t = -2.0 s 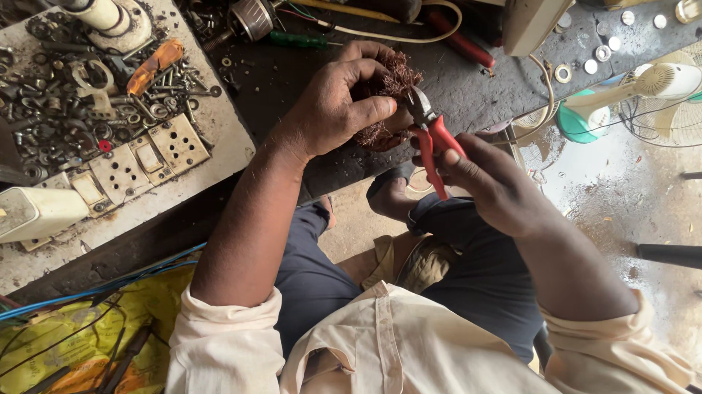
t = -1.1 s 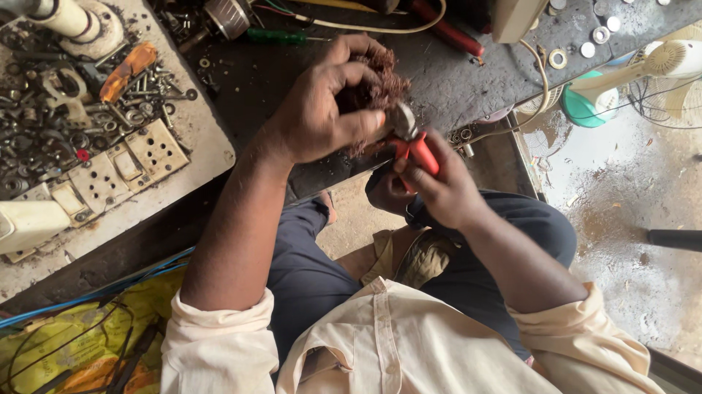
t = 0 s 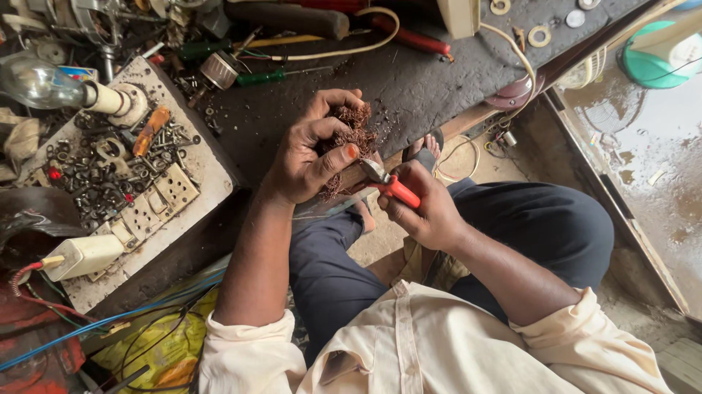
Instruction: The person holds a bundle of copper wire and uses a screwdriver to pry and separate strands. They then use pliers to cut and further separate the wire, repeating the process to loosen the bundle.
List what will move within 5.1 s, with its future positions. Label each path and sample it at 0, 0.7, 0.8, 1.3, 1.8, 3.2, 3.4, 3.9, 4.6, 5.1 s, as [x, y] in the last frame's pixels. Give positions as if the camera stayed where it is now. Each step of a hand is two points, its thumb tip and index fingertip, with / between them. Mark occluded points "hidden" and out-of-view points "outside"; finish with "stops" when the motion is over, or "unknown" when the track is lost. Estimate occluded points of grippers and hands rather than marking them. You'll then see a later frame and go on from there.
copper wire bundle on a metal core: [348, 144] [345, 144] [343, 144] [342, 144] [344, 147] [339, 147] [341, 145] [337, 145] [333, 148] [334, 156]
red-handled cutting pliers: [391, 186] [395, 175] [396, 176] [406, 167] [403, 177] [453, 186] [426, 195] [409, 173] [412, 162] [402, 183]
left hand: [356, 152]/[354, 145] [350, 153]/[348, 143] [348, 153]/[348, 141] [351, 167]/[350, 144] [346, 170]/[349, 150] [341, 161]/[343, 140] [340, 162]/[343, 142] [344, 158]/[342, 145] [339, 166]/[340, 147] [337, 168]/[338, 156]
right hand: [389, 204]/[389, 185] [391, 195]/[384, 195] [394, 198]/[385, 197] [401, 194]/[390, 181] [381, 203]/[376, 191] [434, 215]/[422, 194] [410, 223]/[408, 203] [391, 203]/[389, 185] [396, 195]/[395, 173] [384, 216]/[373, 209]

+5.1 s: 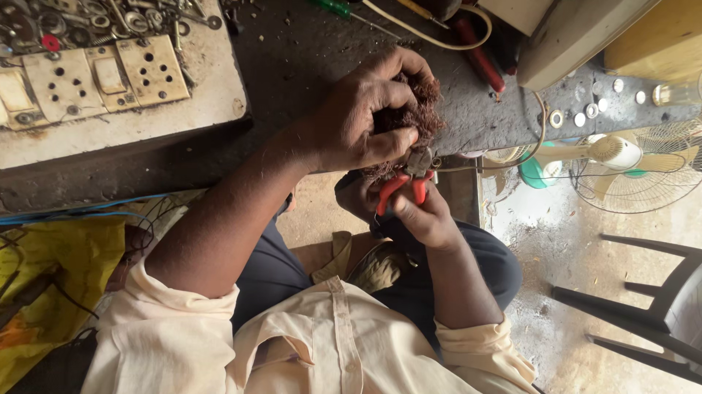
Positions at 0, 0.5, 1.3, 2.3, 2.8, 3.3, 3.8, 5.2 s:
copper wire bundle on a metal core: [409, 123] [416, 133] [428, 118] [438, 117] [423, 116] [423, 125] [440, 112] [434, 119]
red-handled cutting pliers: [411, 178] [406, 188] [434, 177] [479, 118] [495, 135] stops
left hand: [411, 137]/[409, 125] [415, 144]/[406, 131] [433, 129]/[418, 113] [432, 138]/[422, 118] [428, 125]/[424, 112] [440, 121]/[437, 80] [440, 145]/[437, 127] [418, 152]/[420, 139]
right hand: [399, 203]/[383, 192] [380, 188]/[384, 183] [427, 182]/[464, 163] [460, 135]/[515, 100] [429, 159]/[441, 142] [446, 129]/[465, 120] [442, 128]/[457, 112] [424, 157]/[440, 130]

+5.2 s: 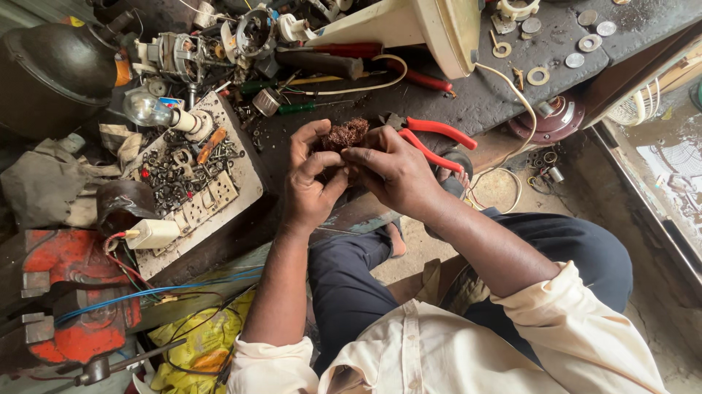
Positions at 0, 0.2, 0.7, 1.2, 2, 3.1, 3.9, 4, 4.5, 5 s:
red-handled cutting pliers: [419, 132] [419, 132] [419, 132] [419, 132] [419, 132] [399, 153] [375, 164] [374, 165] [379, 179] [383, 184]
left hand: [355, 171]/[345, 163] [352, 171]/[346, 166] [351, 174]/[346, 169] [355, 171]/[353, 160] [358, 171]/[343, 159] [343, 147]/[337, 140] [342, 145]/[338, 141] [343, 145]/[339, 139] [348, 152]/[345, 141] [365, 182]/[346, 137]
right hand: [355, 173]/[347, 153] [355, 174]/[349, 151] [360, 176]/[350, 159] [368, 169]/[365, 165] [386, 155]/[385, 128] [401, 182]/[395, 172] [374, 189]/[383, 187] [373, 188]/[384, 189] [372, 206]/[385, 210] [373, 199]/[382, 200]

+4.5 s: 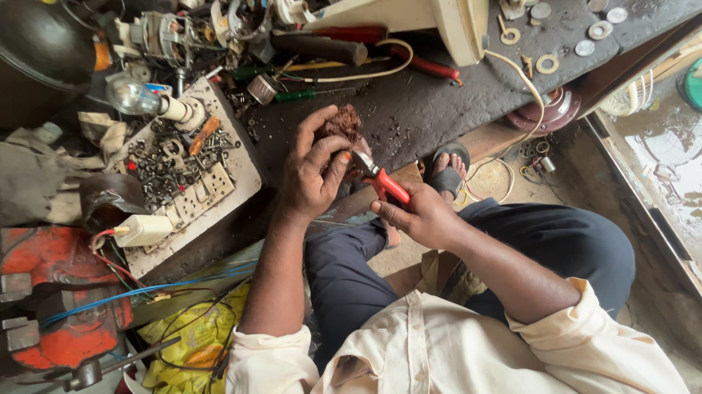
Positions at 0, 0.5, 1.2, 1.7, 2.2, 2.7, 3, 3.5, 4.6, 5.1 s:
red-handled cutting pliers: [380, 180] [383, 184] [388, 176] [392, 172] [399, 173] [408, 180] [406, 181] [400, 208] [394, 166] [383, 164]
left hand: [350, 153]/[347, 141] [366, 183]/[348, 137] [350, 162]/[347, 146] [352, 154]/[347, 146] [356, 157]/[352, 148] [357, 164]/[352, 153] [354, 166]/[348, 155] [355, 168]/[347, 154] [361, 165]/[347, 151] [352, 160]/[342, 153]
right hand: [374, 208]/[386, 212] [374, 200]/[382, 201] [388, 203]/[379, 196] [386, 193]/[388, 196] [382, 196]/[388, 197] [390, 195]/[394, 192] [398, 197]/[394, 199] [399, 232]/[392, 216] [388, 195]/[393, 178] [378, 194]/[386, 174]

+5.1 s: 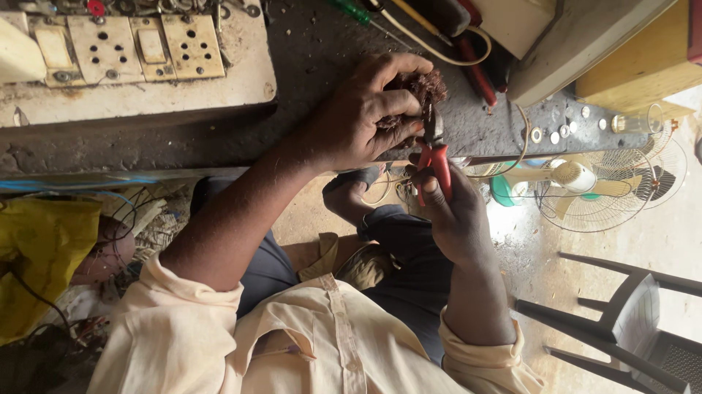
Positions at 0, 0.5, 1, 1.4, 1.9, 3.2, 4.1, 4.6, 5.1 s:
copper wire bundle on a metal core: [412, 105] [409, 106] [413, 105] [418, 106] [408, 112] [414, 110] [413, 115] [407, 130] [402, 137]
red-handled cutting pliers: [434, 150] [423, 153] [416, 159] [414, 162] hidden [446, 97] stops
left hand: [422, 130]/[415, 116] [418, 128]/[413, 115] [417, 132]/[411, 122] [416, 128]/[413, 122] [412, 128]/[408, 114] [420, 125]/[413, 112] [424, 123]/[408, 116] [415, 161]/[401, 157] [403, 139]/[391, 134]
right hand: [424, 179]/[420, 158] [404, 170]/[405, 162] [392, 174]/[379, 168] [398, 190]/[378, 176] [576, 208]/[573, 201] [428, 122]/[441, 116] [425, 117]/[432, 109] [415, 137]/[427, 122] [418, 169]/[434, 165]

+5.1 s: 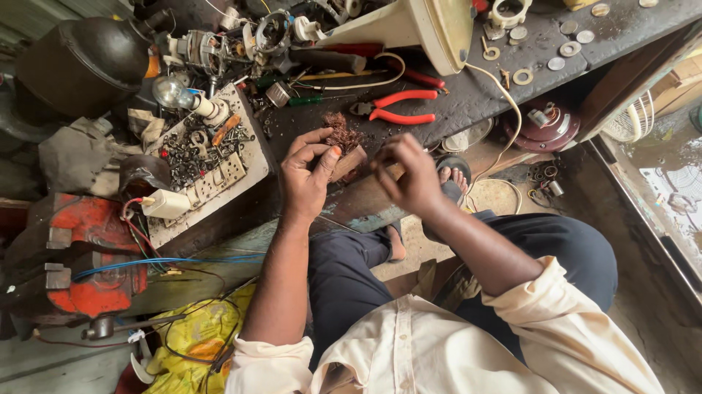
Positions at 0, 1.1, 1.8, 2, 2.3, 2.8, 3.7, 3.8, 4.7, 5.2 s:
copper wire bundle on a metal core: [341, 149] [343, 153] [352, 147] [352, 145] [344, 141] [353, 139] [352, 135] [350, 135] [338, 139] [340, 143]
left hand: [339, 150]/[335, 151] [361, 177]/[309, 127] [366, 166]/[322, 126] [374, 173]/[319, 126] [375, 174]/[312, 124] [363, 165]/[323, 129] [372, 166]/[336, 125] [372, 166]/[336, 125] [366, 173]/[298, 126] [361, 169]/[292, 134]
right hand: [375, 165]/[380, 156] [362, 165]/[369, 154] [372, 168]/[374, 147] [380, 163]/[377, 144] [383, 159]/[393, 150] [356, 171]/[375, 156] [363, 163]/[360, 154] [357, 160]/[353, 152] [370, 170]/[377, 126] [388, 180]/[395, 152]

